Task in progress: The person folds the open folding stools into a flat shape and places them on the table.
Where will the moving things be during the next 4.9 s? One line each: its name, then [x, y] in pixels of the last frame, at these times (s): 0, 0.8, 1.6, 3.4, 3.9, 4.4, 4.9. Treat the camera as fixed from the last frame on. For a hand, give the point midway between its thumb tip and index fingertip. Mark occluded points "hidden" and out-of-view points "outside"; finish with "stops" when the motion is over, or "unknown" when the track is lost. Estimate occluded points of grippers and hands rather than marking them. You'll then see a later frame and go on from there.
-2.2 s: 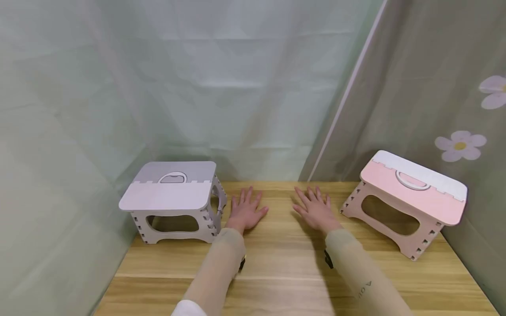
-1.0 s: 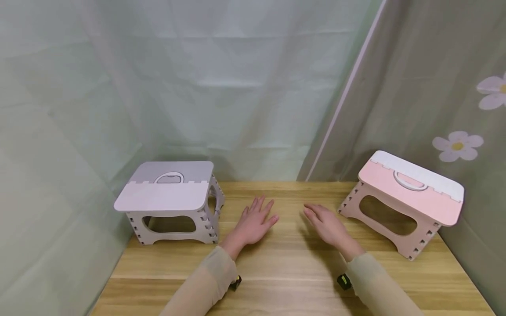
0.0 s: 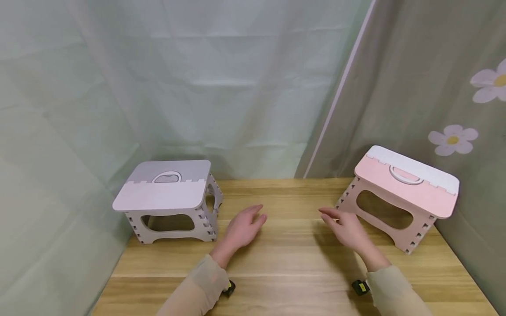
pink and white folding stool: [400, 195] [400, 195] [400, 195] [399, 195] [391, 196] [385, 199] [379, 200]
left hand: [256, 210] [253, 214] [252, 216] [257, 221] [257, 219] [254, 214] [254, 214]
right hand: [313, 213] [360, 210] [433, 205] [433, 210] [427, 211] [420, 213] [414, 212]

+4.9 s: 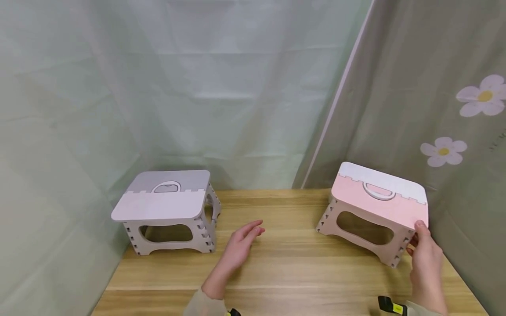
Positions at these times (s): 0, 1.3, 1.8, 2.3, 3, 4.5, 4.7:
pink and white folding stool: [375, 211] [359, 211] [352, 211] [347, 212] [334, 213] [310, 214] [310, 213]
left hand: [252, 224] [253, 225] [254, 226] [255, 225] [262, 223] [264, 235] [263, 236]
right hand: [409, 223] [393, 220] [384, 221] [379, 220] [366, 220] [343, 220] [344, 231]

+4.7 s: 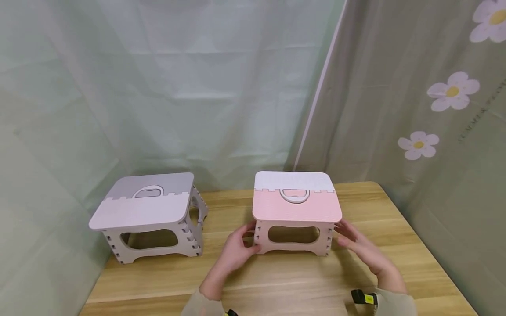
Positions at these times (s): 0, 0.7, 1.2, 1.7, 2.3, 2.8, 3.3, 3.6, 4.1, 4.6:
left hand: [251, 236] [251, 241] [252, 243] [253, 244] [252, 246] [251, 246] [252, 247] [254, 250] stops
right hand: [329, 226] [311, 246] [311, 244] [312, 246] stops

